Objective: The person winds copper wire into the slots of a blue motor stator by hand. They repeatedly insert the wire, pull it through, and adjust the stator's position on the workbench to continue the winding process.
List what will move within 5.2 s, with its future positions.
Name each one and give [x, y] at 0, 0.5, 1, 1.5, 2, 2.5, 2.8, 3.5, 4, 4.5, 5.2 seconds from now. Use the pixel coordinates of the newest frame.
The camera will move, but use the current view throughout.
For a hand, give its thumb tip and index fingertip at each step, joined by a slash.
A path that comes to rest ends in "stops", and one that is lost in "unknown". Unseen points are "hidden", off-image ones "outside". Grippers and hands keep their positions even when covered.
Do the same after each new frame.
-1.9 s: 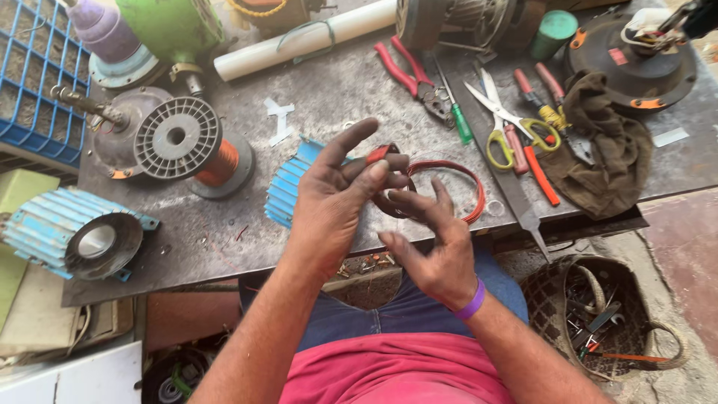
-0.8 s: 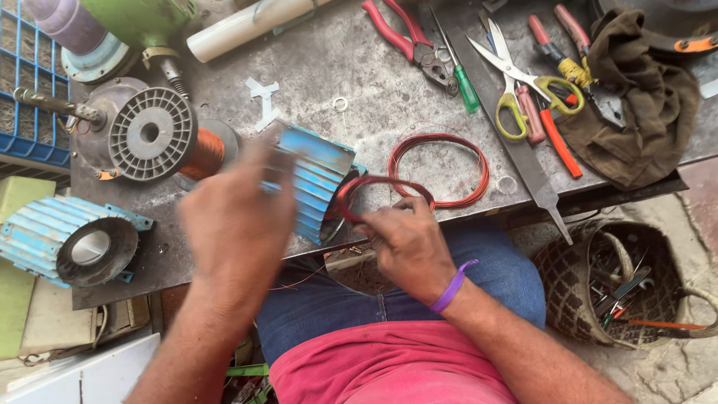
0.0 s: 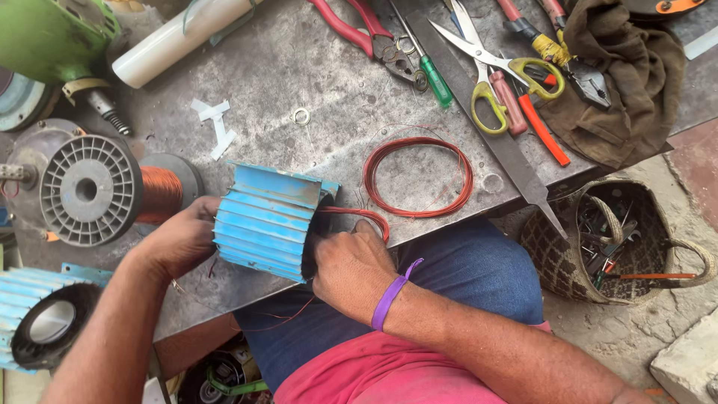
blue finned motor stator: [269, 222] [272, 225] [264, 227] [262, 233] [267, 229] [267, 225] [260, 227] [258, 229] [255, 244] [261, 240] [242, 214]
copper wire coil: [357, 218] [361, 221] [349, 212] [347, 220] [333, 217] [322, 222] [317, 225] hidden hidden [212, 245] [286, 232]
white insulation paper strip: [213, 111] [213, 111] [213, 111] [213, 111] [213, 111] [213, 111] [213, 111] [213, 111] [213, 111] [213, 111] [277, 210]
left hand: [248, 231]/[263, 225] [257, 256]/[272, 232] [250, 265]/[259, 249] [239, 281]/[254, 261] [232, 279]/[248, 260] [210, 285]/[216, 262] [222, 277]/[226, 271] [244, 305]/[247, 286] [248, 295]/[244, 283] [250, 295]/[241, 267] [212, 262]/[160, 236]
right hand: [326, 272]/[331, 269] [326, 279]/[326, 267] [322, 266]/[327, 263] [318, 270]/[328, 266] [331, 271]/[331, 255] [314, 261]/[315, 250] [314, 262]/[313, 255] [317, 282]/[315, 265] [307, 289]/[307, 270] [283, 142]/[275, 125] [286, 135]/[289, 120]

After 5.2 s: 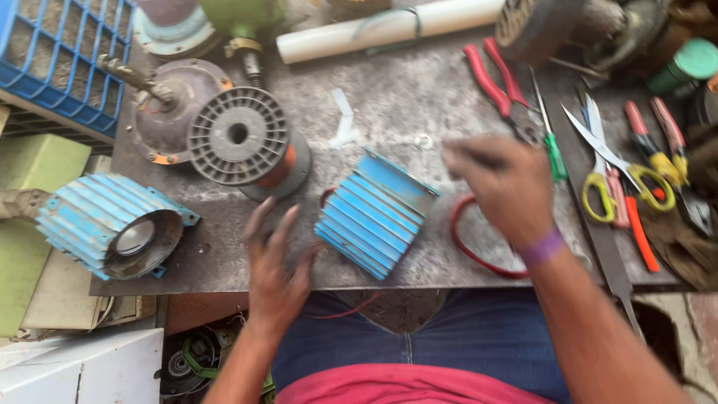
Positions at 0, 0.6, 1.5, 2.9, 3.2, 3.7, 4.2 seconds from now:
blue finned motor stator: [376, 215] [376, 215] [376, 215] [376, 215] [364, 216] stops
white insulation paper strip: [384, 222] [428, 337] [424, 344] [402, 272] [372, 253] stops
left hand: [320, 246]/[298, 208] [436, 353]/[429, 325] [426, 352]/[428, 334] [345, 271]/[336, 251] [316, 209]/[316, 191] stops
right hand: [451, 160]/[454, 148] [465, 347]/[463, 330] [454, 353]/[449, 335] [438, 290]/[437, 275] [400, 262]/[401, 254] [392, 272]/[390, 258] [392, 270]/[391, 261]

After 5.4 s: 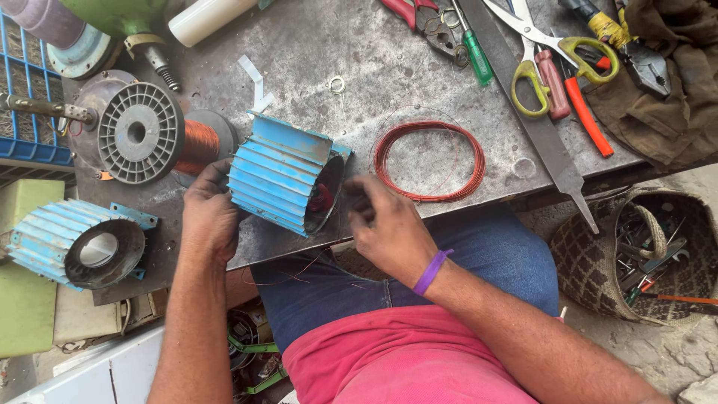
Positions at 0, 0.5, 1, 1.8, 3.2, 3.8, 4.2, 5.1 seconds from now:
left hand: [249, 183]/[243, 161] [253, 177]/[250, 157] [253, 174]/[248, 153] [249, 177]/[247, 156] [254, 182]/[255, 159] stops
right hand: [351, 211]/[348, 185] [331, 222]/[335, 210] [318, 217]/[331, 205] [341, 195]/[347, 180] [331, 176]/[331, 170] [336, 196]/[343, 167] [334, 187]/[335, 174] [329, 173]/[334, 169]

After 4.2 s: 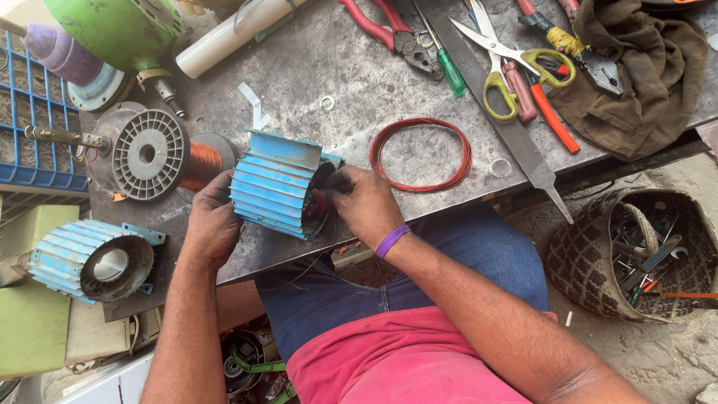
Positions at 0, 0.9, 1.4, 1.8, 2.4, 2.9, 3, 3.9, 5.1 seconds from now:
left hand: [254, 191]/[254, 170] [257, 192]/[257, 169] [258, 192]/[256, 169] [258, 192]/[254, 168] [259, 194]/[256, 170] [259, 193]/[256, 171] [258, 193]/[256, 170] [255, 190]/[254, 170] [261, 192]/[280, 184]
right hand: [327, 193]/[328, 181] [322, 179]/[326, 176] [324, 168]/[329, 167] [325, 181]/[327, 171] [323, 175]/[325, 170] [322, 163]/[325, 172] [322, 166]/[324, 176] [337, 192]/[325, 180] [322, 164]/[312, 143]

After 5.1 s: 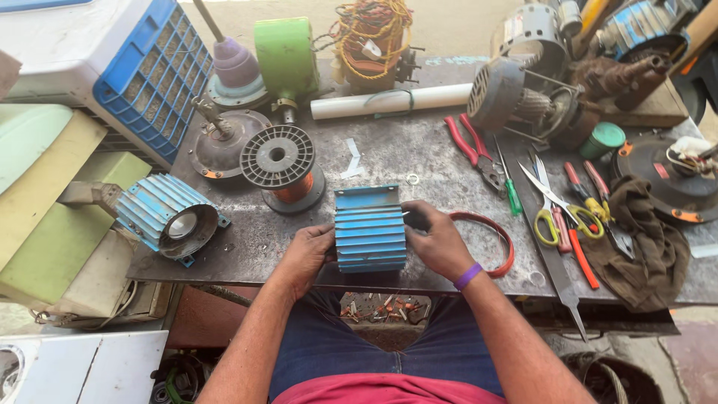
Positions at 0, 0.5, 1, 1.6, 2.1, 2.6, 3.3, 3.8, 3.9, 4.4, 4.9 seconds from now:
left hand: [340, 228]/[353, 229] [348, 232]/[359, 234] [355, 227]/[362, 235] [357, 234]/[364, 235] [351, 233]/[357, 230] [320, 243]/[325, 242] [323, 249]/[319, 229] [319, 251]/[312, 243] [314, 251]/[309, 231] [317, 251]/[312, 244] [315, 255]/[311, 237]
right hand: [402, 228]/[399, 210] [390, 236]/[385, 229] [384, 237]/[385, 227] [386, 239]/[386, 227] [405, 238]/[399, 234] [401, 238]/[403, 240] [414, 238]/[412, 242] stops

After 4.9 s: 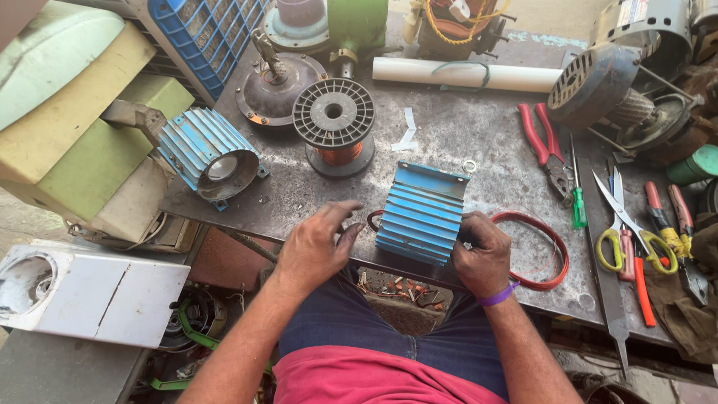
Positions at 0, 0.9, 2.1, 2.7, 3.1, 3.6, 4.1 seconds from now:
left hand: [359, 229]/[356, 210] [355, 222]/[353, 222] [383, 217]/[389, 210] [379, 220]/[389, 201] [380, 215]/[385, 203] [391, 214]/[392, 210] [382, 215]/[389, 213]
right hand: [462, 236]/[460, 236] [456, 233]/[456, 235] [458, 223]/[457, 223] [461, 222]/[453, 218] [457, 223]/[450, 222] [446, 229]/[445, 221] [453, 227]/[443, 215]

